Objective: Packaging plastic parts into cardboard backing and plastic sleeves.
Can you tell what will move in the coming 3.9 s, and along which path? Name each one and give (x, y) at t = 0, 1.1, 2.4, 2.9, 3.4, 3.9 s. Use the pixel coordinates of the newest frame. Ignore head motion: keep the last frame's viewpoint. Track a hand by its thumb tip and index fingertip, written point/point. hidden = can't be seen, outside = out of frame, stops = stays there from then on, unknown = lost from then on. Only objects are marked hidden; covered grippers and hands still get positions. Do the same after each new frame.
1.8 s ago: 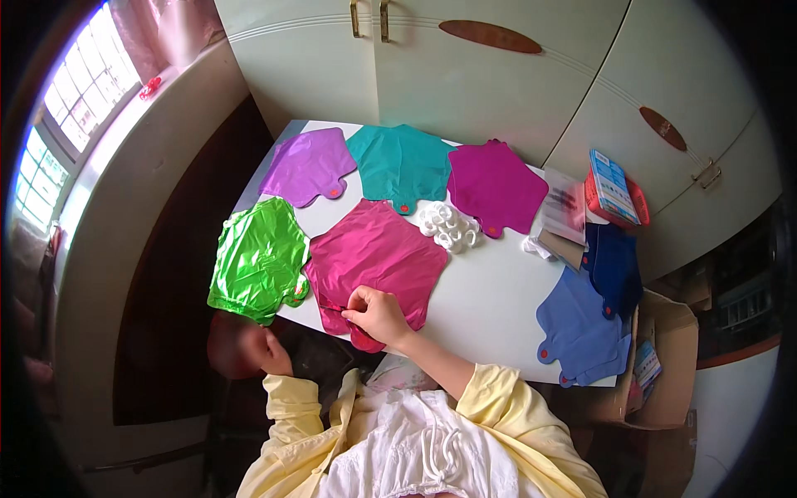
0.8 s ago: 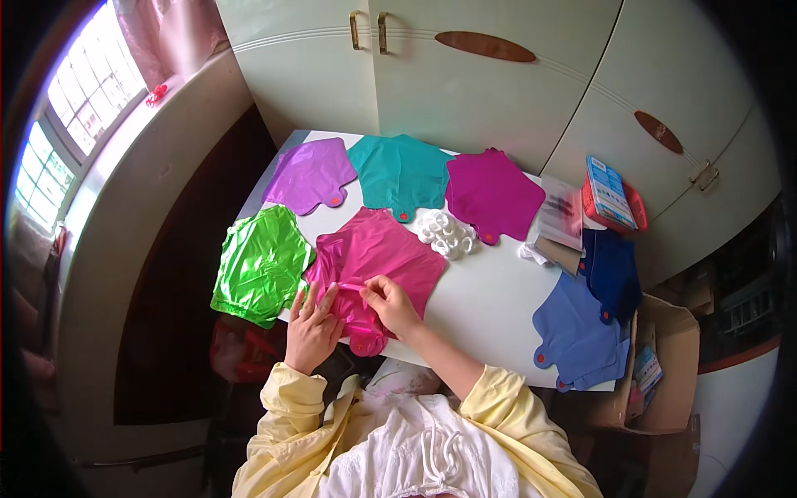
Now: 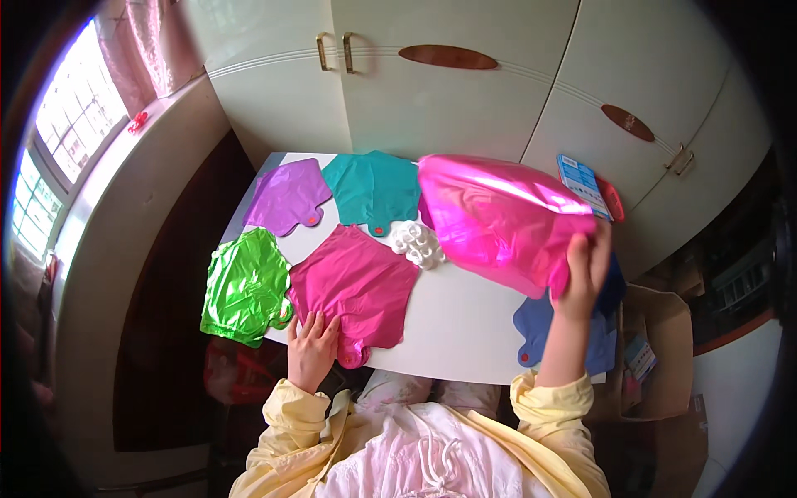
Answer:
pink foil star balloon: (504, 222) (521, 333) (596, 320) stops
left hand: (335, 334)/(336, 316) (445, 354)/(449, 321) (479, 290)/(479, 267) (505, 278)/(505, 265) (523, 333)/(536, 315) (538, 357)/(551, 345)
right hand: (583, 234)/(576, 215) (527, 366)/(541, 338) (502, 258)/(504, 258) (521, 283)/(527, 266) (548, 367)/(550, 358) (555, 360)/(560, 359)

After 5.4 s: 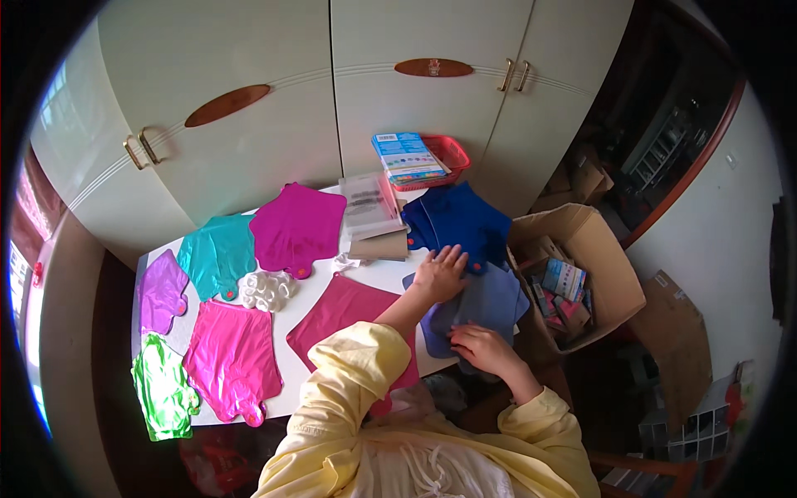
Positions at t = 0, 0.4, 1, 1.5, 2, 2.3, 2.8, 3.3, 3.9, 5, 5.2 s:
light blue foil star balloon: (473, 309) (492, 304) (608, 245) (487, 232) (494, 215) (479, 234) (457, 221) (447, 223) (460, 216) (314, 167) (295, 219)
dark blue foil star balloon: (461, 224) (461, 224) (461, 224) (461, 224) (461, 224) (461, 224) (461, 224) (449, 230) (437, 236) (290, 175) (267, 215)
left hand: (468, 282)/(463, 252) (466, 277)/(450, 249) (466, 281)/(447, 247) unknown
right hand: (455, 346)/(454, 339) (517, 311)/(515, 305) (598, 228)/(606, 220) (468, 264)/(467, 259) (488, 210)/(487, 205) (470, 262)/(471, 261) (455, 260)/(455, 249) (441, 261)/(441, 257) (462, 239)/(465, 241) (303, 209)/(306, 210) (288, 252)/(291, 252)

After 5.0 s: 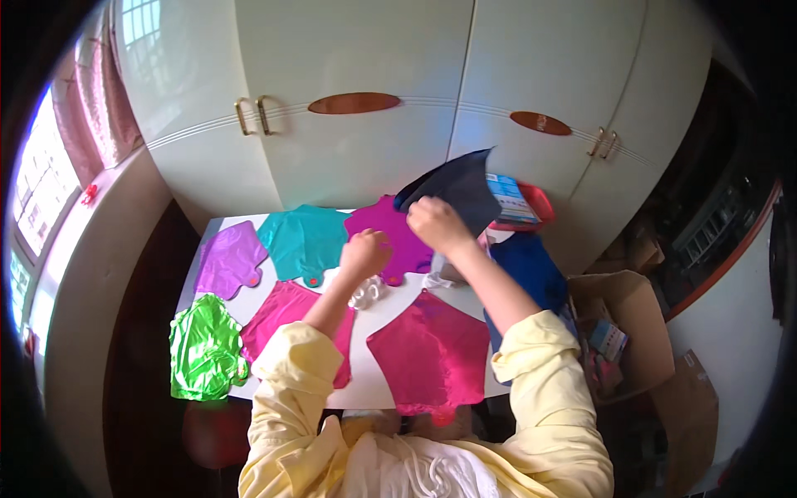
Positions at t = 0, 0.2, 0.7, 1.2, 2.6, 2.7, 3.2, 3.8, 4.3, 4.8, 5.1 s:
light blue foil star balloon: (455, 189) (416, 230) (400, 234) (399, 231) (342, 184) (313, 208) (307, 235) (307, 231) (318, 220) (286, 180) (258, 145)
dark blue foil star balloon: (417, 189) (370, 218) (335, 227) (338, 218) hidden hidden hidden hidden hidden hidden hidden
magenta foil star balloon: (392, 237) (392, 237) (392, 237) (372, 255) (345, 156) (339, 165) (315, 210) (292, 255) (295, 235) hidden hidden
teal foil star balloon: (304, 242) (304, 242) (304, 242) (304, 242) (304, 242) (304, 242) (304, 242) (270, 222) (302, 250) (338, 155) (251, 184)
left hand: (386, 247)/(384, 242) (344, 256)/(345, 253) (351, 260)/(354, 258) (367, 255)/(367, 254) (306, 246)/(298, 244) (283, 254)/(276, 255) (274, 272)/(274, 272) (289, 276)/(288, 267) (300, 282)/(299, 268) (305, 286)/(306, 270) (297, 288)/(290, 270)
right hand: (416, 223)/(418, 224) (381, 259)/(384, 260) (374, 263)/(376, 261) (375, 261)/(383, 254) (325, 215)/(327, 216) (308, 245)/(311, 248) (297, 280)/(301, 274) (297, 265)/(301, 259) (304, 245)/(312, 239) (358, 132)/(366, 134) (249, 178)/(241, 170)

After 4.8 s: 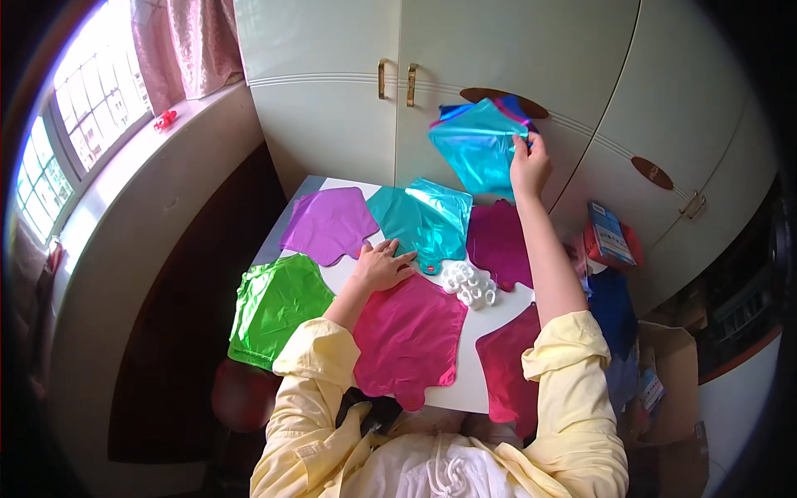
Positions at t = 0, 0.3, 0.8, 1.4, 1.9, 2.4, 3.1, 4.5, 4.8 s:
light blue foil star balloon: (430, 158) (423, 112) (330, 216) (335, 212) (337, 209) (329, 197) (310, 172) (281, 305) (280, 303)
teal foil star balloon: (479, 147) (378, 151) hidden hidden hidden (348, 123) hidden hidden hidden
lilac foil star balloon: (329, 224) (329, 224) (321, 235) (312, 248) (315, 242) (353, 166) (300, 191) hidden hidden
left hand: (412, 270)/(414, 253) (403, 270)/(397, 249) (309, 277)/(304, 263) (325, 269)/(321, 251) (331, 264)/(323, 257) (342, 273)/(325, 253) (319, 277)/(306, 258) (249, 352)/(233, 337) (263, 373)/(245, 356)
right hand: (516, 133)/(520, 137) (401, 143)/(396, 132) (332, 263)/(336, 260) (330, 250)/(333, 245) (332, 241)/(337, 240) (391, 153)/(395, 154) (325, 205)/(310, 197) (306, 364)/(308, 358) (300, 352)/(299, 348)

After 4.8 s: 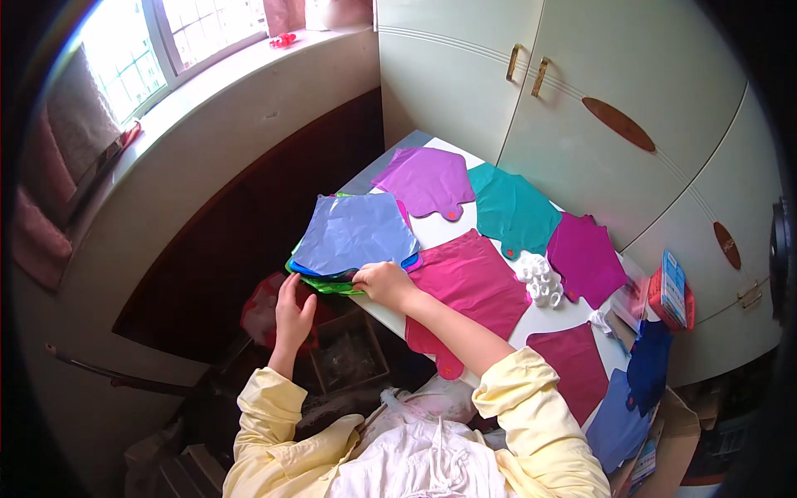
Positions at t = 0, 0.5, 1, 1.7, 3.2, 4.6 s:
light blue foil star balloon: (355, 233) (360, 223) (378, 259) (409, 321) (554, 378) (540, 391)
green foil star balloon: (326, 284) (337, 259) (431, 158) hidden hidden hidden
left hand: (310, 295)/(299, 273) (340, 290)/(336, 273) (346, 290)/(338, 266) (348, 353)/(363, 349) (495, 405)/(496, 388) (502, 429)/(506, 428)
right hand: (356, 286)/(356, 282) (359, 270)/(361, 265) (457, 155)/(457, 154) (376, 383)/(380, 385) (590, 361)/(599, 345) (570, 328)/(567, 334)

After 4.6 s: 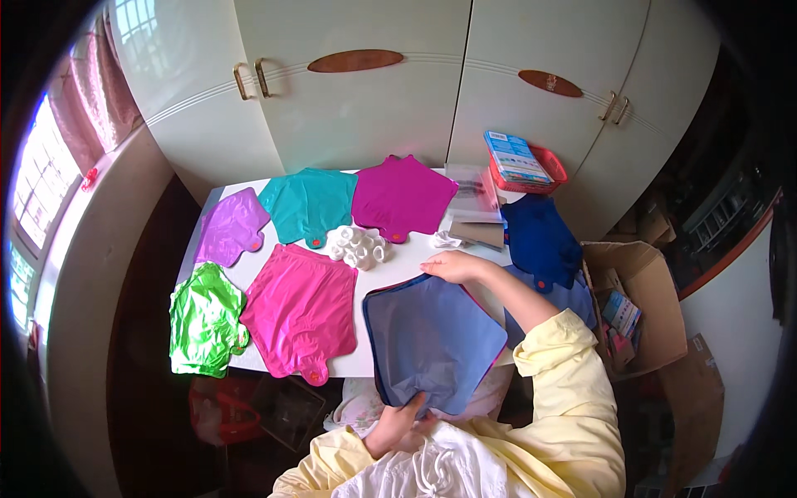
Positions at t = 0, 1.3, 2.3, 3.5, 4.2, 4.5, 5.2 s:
light blue foil star balloon: (432, 339) (428, 337) (425, 330) (425, 317) stops
left hand: (421, 394)/(427, 390) (418, 381)/(436, 384) (421, 380)/(432, 386) (427, 370)/(435, 377) (420, 387)/(426, 394) (418, 380)/(427, 391) (424, 378)/(433, 389)
right hand: (419, 267)/(426, 273) (429, 264)/(433, 266) (421, 256)/(429, 264) (414, 306)/(414, 288) (430, 252)/(433, 262) (421, 252)/(430, 259) (403, 318)/(406, 296)

